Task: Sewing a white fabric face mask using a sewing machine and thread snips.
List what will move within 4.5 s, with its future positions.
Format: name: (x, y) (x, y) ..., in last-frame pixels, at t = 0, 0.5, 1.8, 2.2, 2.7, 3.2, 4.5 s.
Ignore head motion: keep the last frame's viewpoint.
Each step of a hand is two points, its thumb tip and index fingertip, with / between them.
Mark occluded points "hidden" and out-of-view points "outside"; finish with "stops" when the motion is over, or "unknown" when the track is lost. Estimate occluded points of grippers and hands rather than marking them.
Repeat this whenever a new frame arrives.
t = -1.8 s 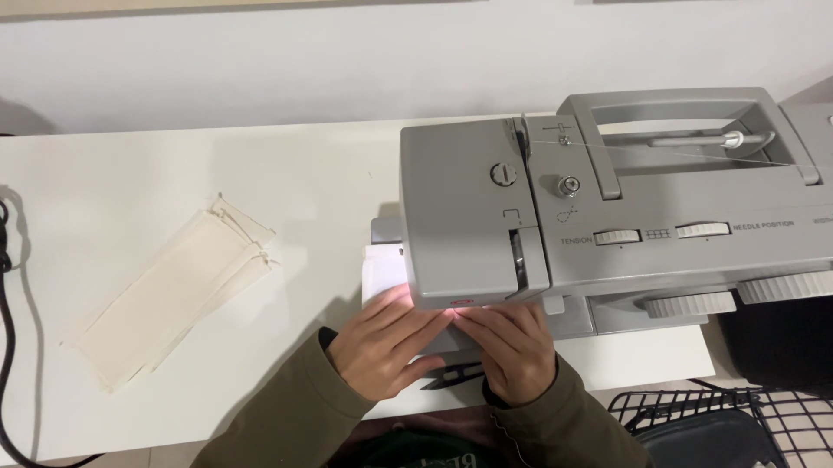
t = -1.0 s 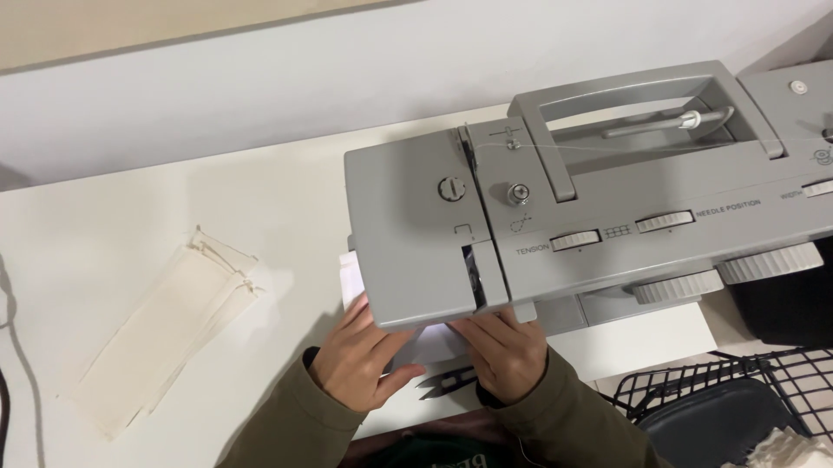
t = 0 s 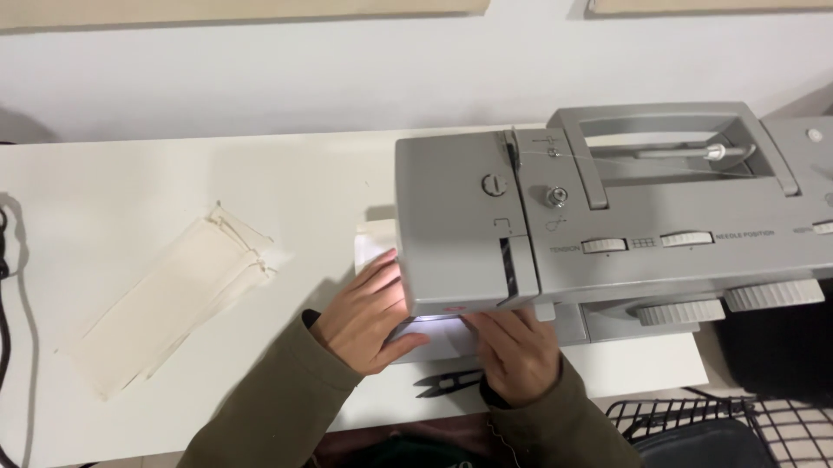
folded white fabric mask piece: (376, 252) (368, 243) (376, 237) (375, 233) (381, 296) (400, 330) (405, 327)
left hand: (430, 343)/(426, 293) (425, 330)/(427, 280) (425, 332)/(412, 293) (416, 327)/(405, 284) (421, 418)/(418, 332) (389, 277)/(378, 255) (393, 273)/(379, 247)
right hand: (489, 335)/(471, 313) (554, 333)/(527, 308) (550, 331)/(523, 310) (537, 274)/(531, 258) (512, 283)/(506, 272) (449, 422)/(440, 400) unknown

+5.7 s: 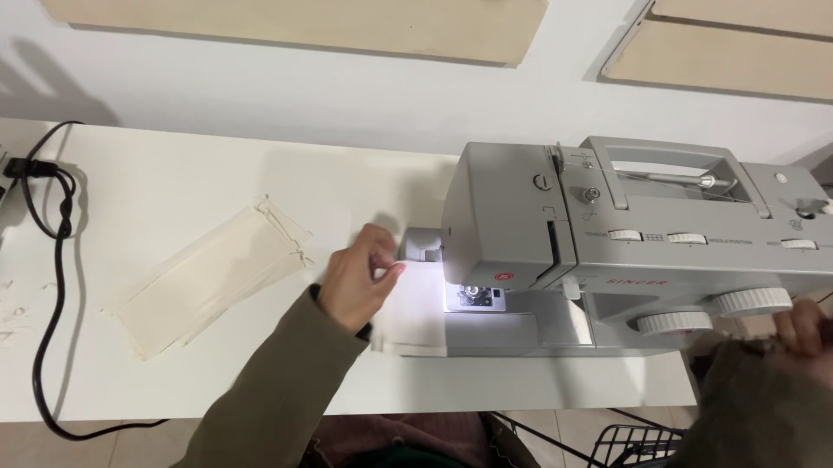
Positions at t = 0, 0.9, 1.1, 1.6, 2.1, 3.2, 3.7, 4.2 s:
folded white fabric mask piece: (411, 309) (371, 339) (373, 347) (367, 355) (358, 349) (352, 350) (353, 352) (360, 367)
dark thread snips: hidden (419, 347) (422, 347) (436, 345) hidden (336, 396) (329, 399) (420, 392)
left hand: (402, 267)/(392, 248) (367, 345)/(347, 334) (367, 345)/(349, 332) (349, 373)/(349, 343) (328, 397)/(341, 375) (321, 426)/(323, 412) (330, 439)/(336, 423) (84, 352)/(89, 345)

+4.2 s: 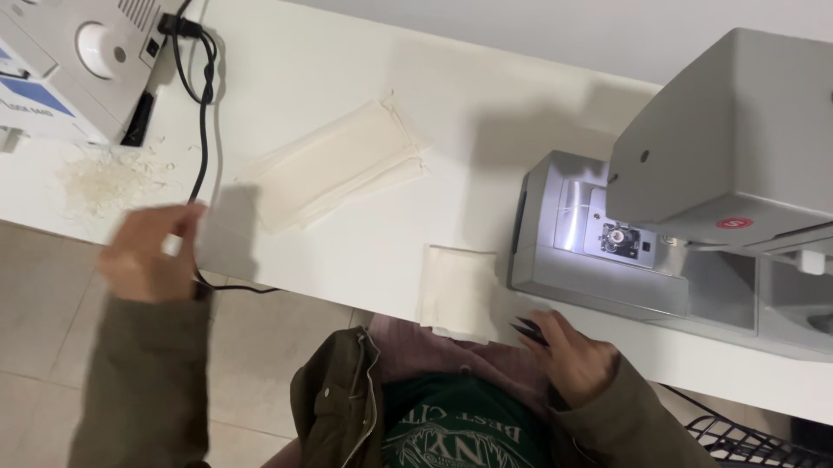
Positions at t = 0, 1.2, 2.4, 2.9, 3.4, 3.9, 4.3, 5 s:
folded white fabric mask piece: (458, 294) (485, 372) (488, 358) (491, 361) (488, 359) (486, 351) (493, 355) (533, 341)
dark thread snips: (536, 334) (607, 326) stops
left hand: (205, 224)/(209, 218) (482, 429)/(505, 412) (480, 371)/(483, 338) (487, 364)/(490, 349) (486, 362)/(491, 348) (480, 343)/(484, 331) (489, 345)/(494, 337) (538, 345)/(547, 329)
right hand: (521, 338)/(533, 311) (495, 362)/(474, 341) (509, 374)/(503, 335) (502, 375)/(510, 336) (513, 370)/(518, 351) (540, 368)/(537, 363) (544, 385)/(548, 344) (555, 350)/(555, 313)

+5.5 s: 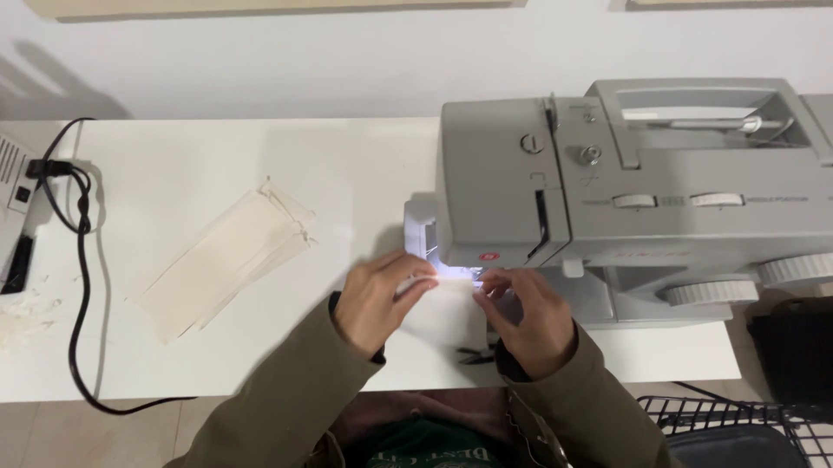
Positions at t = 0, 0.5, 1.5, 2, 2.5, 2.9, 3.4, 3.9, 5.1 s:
folded white fabric mask piece: (445, 309) (450, 297) (438, 289) (435, 269) (429, 263) (427, 261) (425, 261) stops
left hand: (434, 287)/(429, 278) (418, 243)/(420, 240) (462, 328)/(464, 290) (476, 319)/(467, 277) (474, 309)/(471, 261) (473, 310)/(471, 260) (475, 319)/(480, 274) (472, 320)/(477, 275) (470, 325)/(479, 276)
right hand: (480, 298)/(489, 280) (488, 294)/(490, 281) (503, 294)/(488, 276) (522, 273)/(520, 258) (534, 252)/(529, 235) (536, 256)/(535, 234) (554, 302)/(543, 279) (595, 287)/(571, 265) (532, 307)/(509, 288)

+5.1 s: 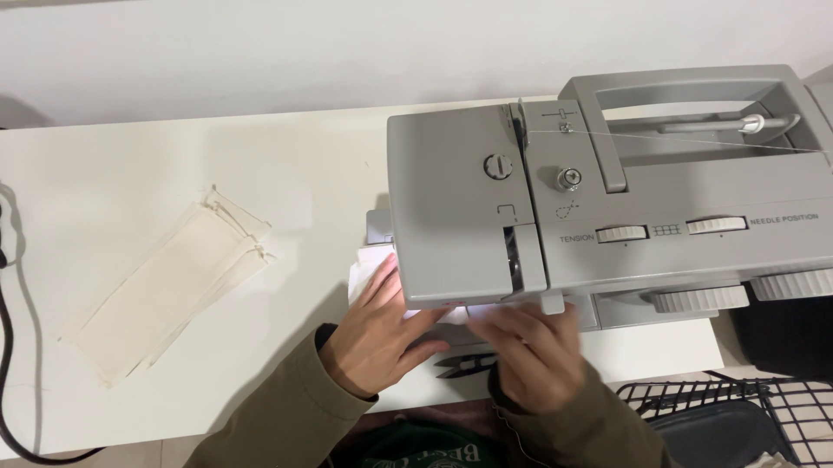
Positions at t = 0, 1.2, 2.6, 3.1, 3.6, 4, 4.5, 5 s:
folded white fabric mask piece: (388, 281) (378, 260) (369, 239) (369, 241) (371, 245) (372, 241) (367, 244) (403, 326)
left hand: (445, 352)/(452, 298) (438, 376)/(426, 310) (435, 380)/(424, 309) (435, 382)/(435, 312) (432, 385)/(439, 319) (438, 383)/(437, 314) (427, 367)/(398, 278) (363, 283)/(346, 281)
right hand: (511, 334)/(486, 318) (492, 317)/(467, 300) (557, 311)/(539, 308) (555, 308)/(536, 306) (585, 332)/(562, 317) (557, 301)/(547, 271) (537, 268)/(531, 251) (510, 356)/(517, 336)

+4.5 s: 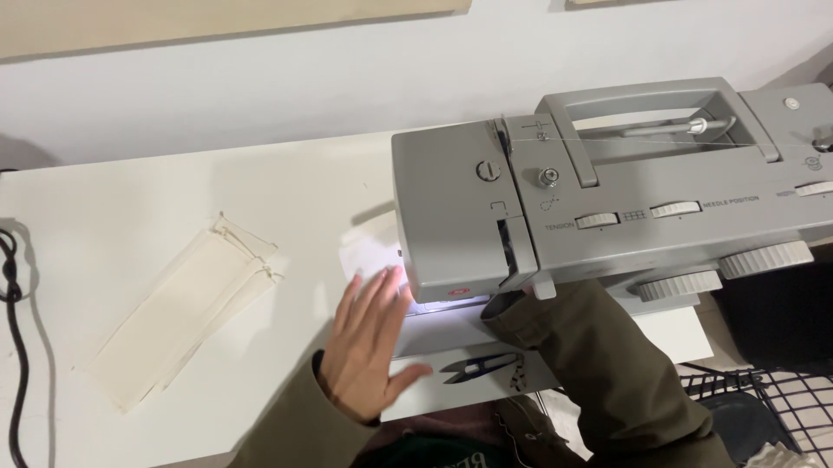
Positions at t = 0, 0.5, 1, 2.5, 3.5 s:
folded white fabric mask piece: (374, 254) (410, 330) (378, 342) (325, 398) (318, 370)
dark thread snips: (479, 368) (479, 368) (464, 388) (411, 368) (360, 405)
left hand: (435, 367)/(403, 284) (370, 290)/(354, 290) (355, 296)/(338, 310) (308, 414)/(297, 413) (286, 460)/(291, 435)
right hand: (535, 272)/(529, 256) (513, 355)/(519, 335) (483, 405)/(470, 381) (360, 389)/(360, 385) (376, 403)/(316, 382)

